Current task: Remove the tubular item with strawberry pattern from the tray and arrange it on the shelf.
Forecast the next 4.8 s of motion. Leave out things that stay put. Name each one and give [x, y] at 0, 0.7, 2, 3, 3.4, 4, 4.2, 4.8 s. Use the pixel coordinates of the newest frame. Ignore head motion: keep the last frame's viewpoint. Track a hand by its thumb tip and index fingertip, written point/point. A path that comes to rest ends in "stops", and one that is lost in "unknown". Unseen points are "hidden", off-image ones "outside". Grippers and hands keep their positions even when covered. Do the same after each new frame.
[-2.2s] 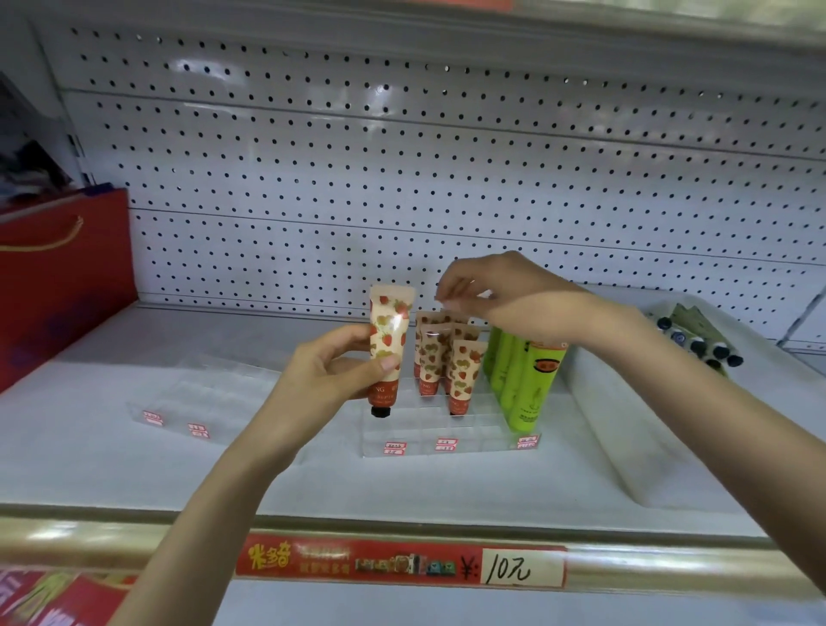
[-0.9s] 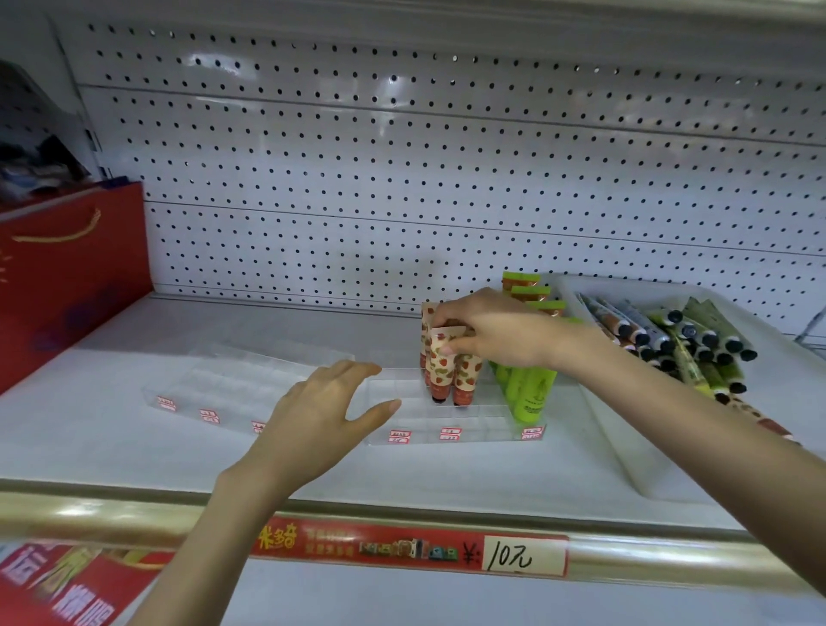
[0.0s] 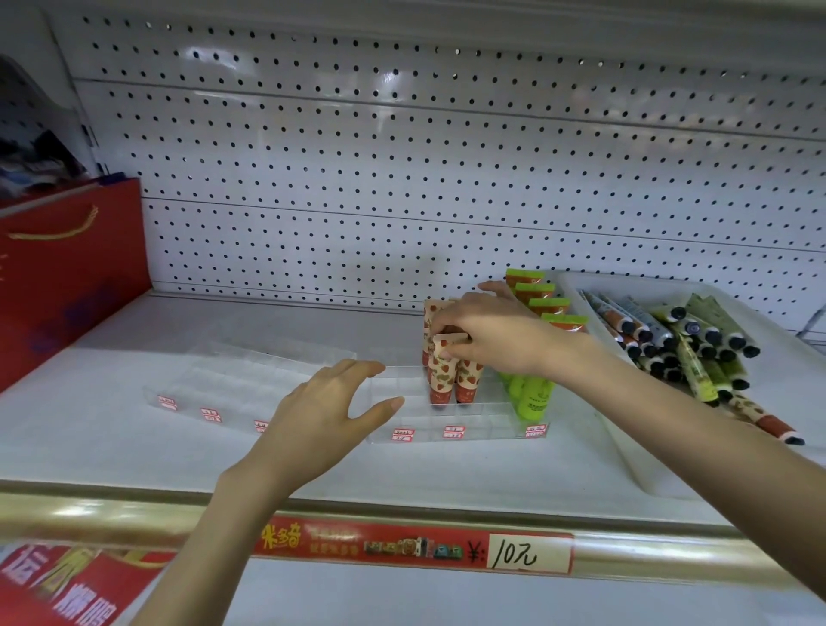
strawberry pattern tube: hidden hidden [754, 429] [741, 352] [750, 326] [738, 322] [738, 323] [740, 299]
strawberry pattern tube: [763, 418] [763, 418] [763, 418] [763, 418] [763, 418] [758, 420] [751, 420] [749, 375]
left hand: [403, 392]/[391, 357] [424, 378]/[413, 320] [803, 385]/[766, 345] [741, 352]/[720, 331] [748, 366]/[744, 353] [742, 360]/[743, 347] [743, 359]/[744, 346] [751, 339]/[755, 313]
right hand: [437, 341]/[433, 333] [490, 312]/[493, 264] [744, 420]/[740, 406] [746, 329]/[729, 327] outside/[783, 295] [763, 406]/[782, 410] [752, 428]/[757, 410] [778, 412]/[751, 392]

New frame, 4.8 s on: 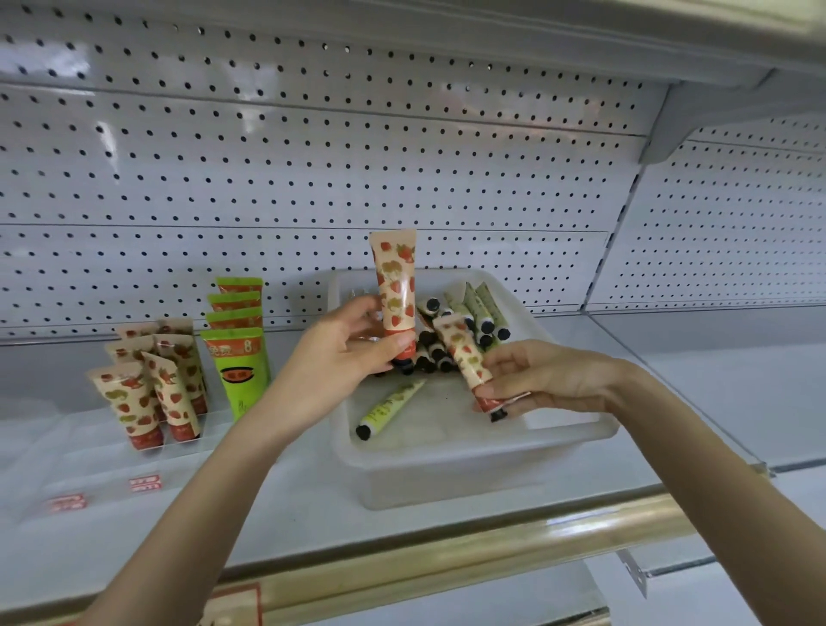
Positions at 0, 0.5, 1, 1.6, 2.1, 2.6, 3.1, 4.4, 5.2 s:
strawberry pattern tube: [398, 293] [349, 309] [193, 360] outside outside outside outside [70, 423] [102, 436]
strawberry pattern tube: [469, 363] [443, 336] [358, 337] [80, 376] [161, 403] [174, 419] [161, 421] [164, 428] [164, 428]
left hand: [412, 334]/[414, 306] [378, 358]/[371, 321] [236, 402]/[221, 360] outside outside outside outside outside outside
right hand: [479, 400]/[466, 381] [437, 336]/[423, 326] [351, 335]/[344, 313] [22, 369]/[57, 344] [120, 397]/[138, 350] [139, 412]/[149, 367] [131, 391]/[128, 358] [50, 407]/[61, 380] [80, 419]/[87, 389]

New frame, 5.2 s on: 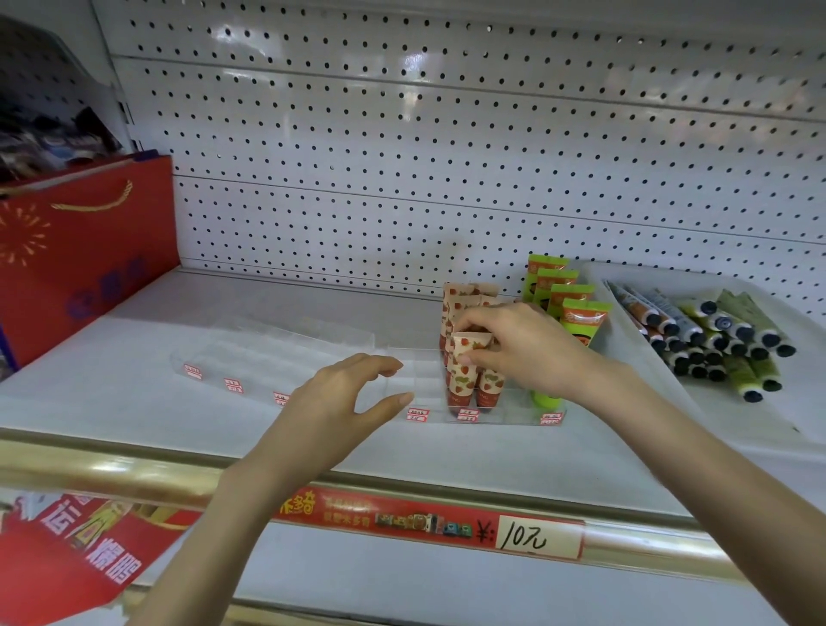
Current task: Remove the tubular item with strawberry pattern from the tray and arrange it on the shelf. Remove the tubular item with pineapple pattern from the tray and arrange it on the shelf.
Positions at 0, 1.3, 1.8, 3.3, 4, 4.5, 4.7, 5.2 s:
pineapple pattern tube: hidden hidden [820, 337] [715, 326] [755, 312] [780, 298] [759, 304] [751, 302]
left hand: [411, 392]/[407, 360] [737, 409]/[671, 310] [775, 356]/[732, 306] [705, 331]/[681, 305] [707, 326]/[682, 300] [770, 294]/[762, 286] [767, 297]/[751, 286] [750, 297]/[760, 282]
right hand: [456, 352]/[452, 330] [773, 407]/[783, 345] outside [700, 304]/[705, 304] [763, 315]/[756, 323] outside/[758, 335] [802, 344]/[737, 343] [679, 399]/[672, 397]

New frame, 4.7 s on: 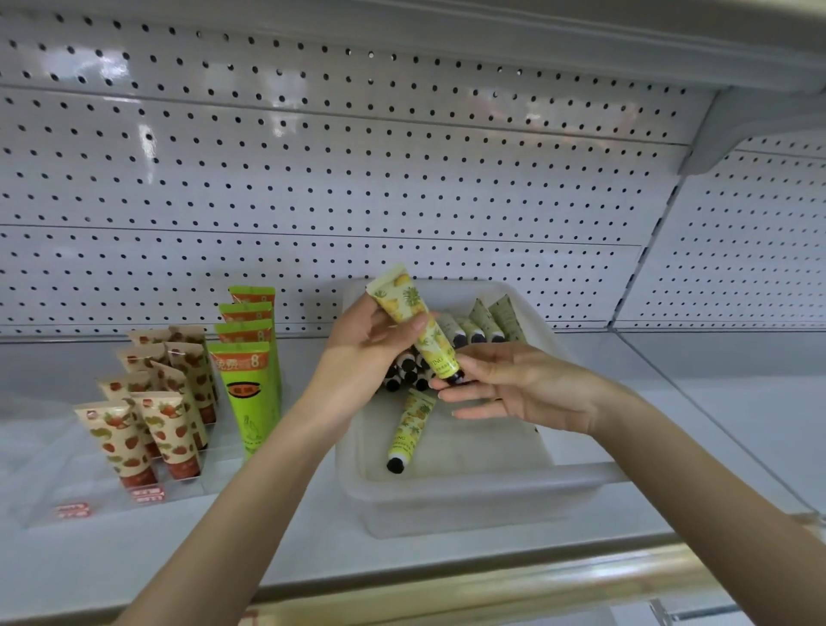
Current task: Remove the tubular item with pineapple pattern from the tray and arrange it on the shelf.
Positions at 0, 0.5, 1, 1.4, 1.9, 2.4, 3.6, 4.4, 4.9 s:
pineapple pattern tube: [409, 430] [409, 430] [427, 427] [436, 375] [369, 372] [102, 443] outside outside outside
pineapple pattern tube: [417, 324] [390, 326] [359, 329] [346, 300] [124, 372] outside outside outside outside
left hand: [427, 315]/[425, 303] [404, 318]/[406, 302] [377, 319]/[379, 304] [367, 288]/[368, 267] [128, 350]/[123, 307] outside outside outside outside
right hand: [461, 362]/[432, 362] [410, 424]/[423, 419] [418, 446]/[412, 428] [424, 362]/[419, 356] [358, 351]/[365, 323] [96, 410]/[114, 377] outside outside outside

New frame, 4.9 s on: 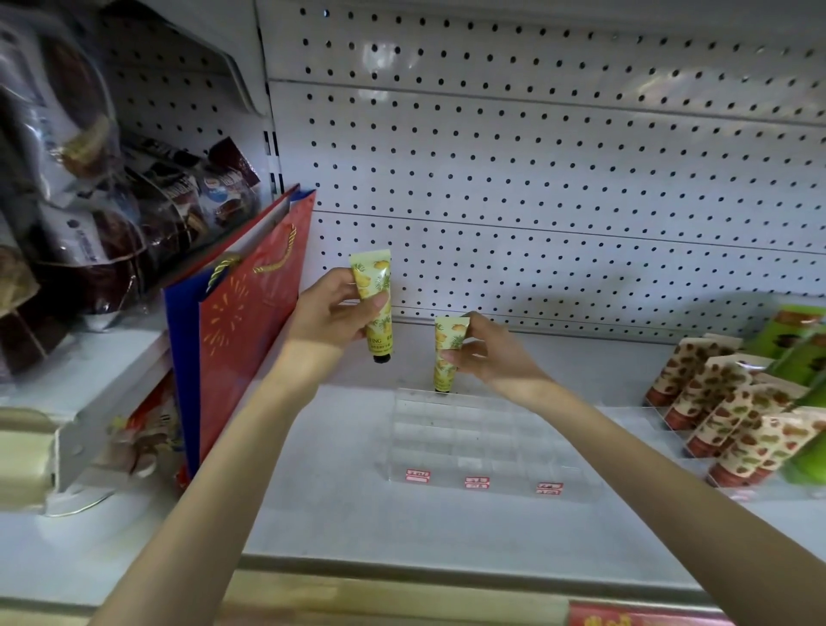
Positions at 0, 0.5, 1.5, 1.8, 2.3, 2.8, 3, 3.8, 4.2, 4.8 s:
pineapple pattern tube: [376, 305] [375, 312] [421, 359] [415, 321] [415, 333] [415, 347] [416, 349] stops
left hand: [381, 295]/[376, 285] [382, 303]/[381, 289] [437, 365]/[410, 337] [401, 414]/[371, 351] [391, 404]/[370, 356] [396, 411]/[377, 359] [397, 412]/[374, 364] [402, 411]/[377, 363] [421, 372]/[398, 306] [746, 495]/[650, 353]
right hand: [439, 351]/[443, 335] [445, 337]/[449, 323] [422, 336]/[428, 324] [415, 305]/[421, 298] [410, 317]/[417, 309] [411, 331]/[417, 324] [411, 332]/[418, 327] [414, 330]/[417, 320] [489, 324]/[495, 286] outside

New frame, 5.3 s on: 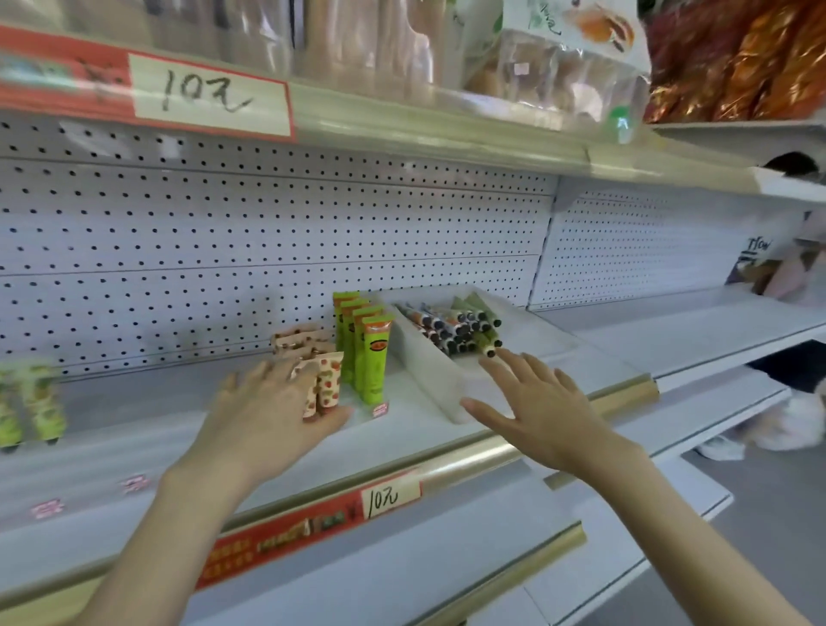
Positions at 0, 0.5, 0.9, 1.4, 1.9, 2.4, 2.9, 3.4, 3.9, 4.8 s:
pineapple pattern tube: hidden [485, 308] [485, 308] [485, 308] [472, 305] [473, 307] [468, 288] [469, 286] [440, 289] [433, 291]
pineapple pattern tube: hidden hidden hidden hidden hidden hidden hidden hidden [485, 311] [469, 317]
left hand: [358, 409]/[324, 352] [437, 339]/[409, 299] [469, 309]/[438, 276] [496, 305]/[467, 294] [473, 307]/[453, 298] [469, 298]/[455, 287] [462, 287]/[453, 283] [475, 283]/[478, 280] [443, 276]/[442, 272] [437, 278]/[437, 273]
right hand: [466, 400]/[479, 355] [501, 346]/[506, 318] [534, 326]/[532, 304] [522, 304]/[511, 289] [474, 306]/[480, 306] [480, 317]/[490, 308] [479, 299]/[471, 292] [477, 305]/[481, 288] [479, 292]/[472, 286] [453, 315]/[465, 308]

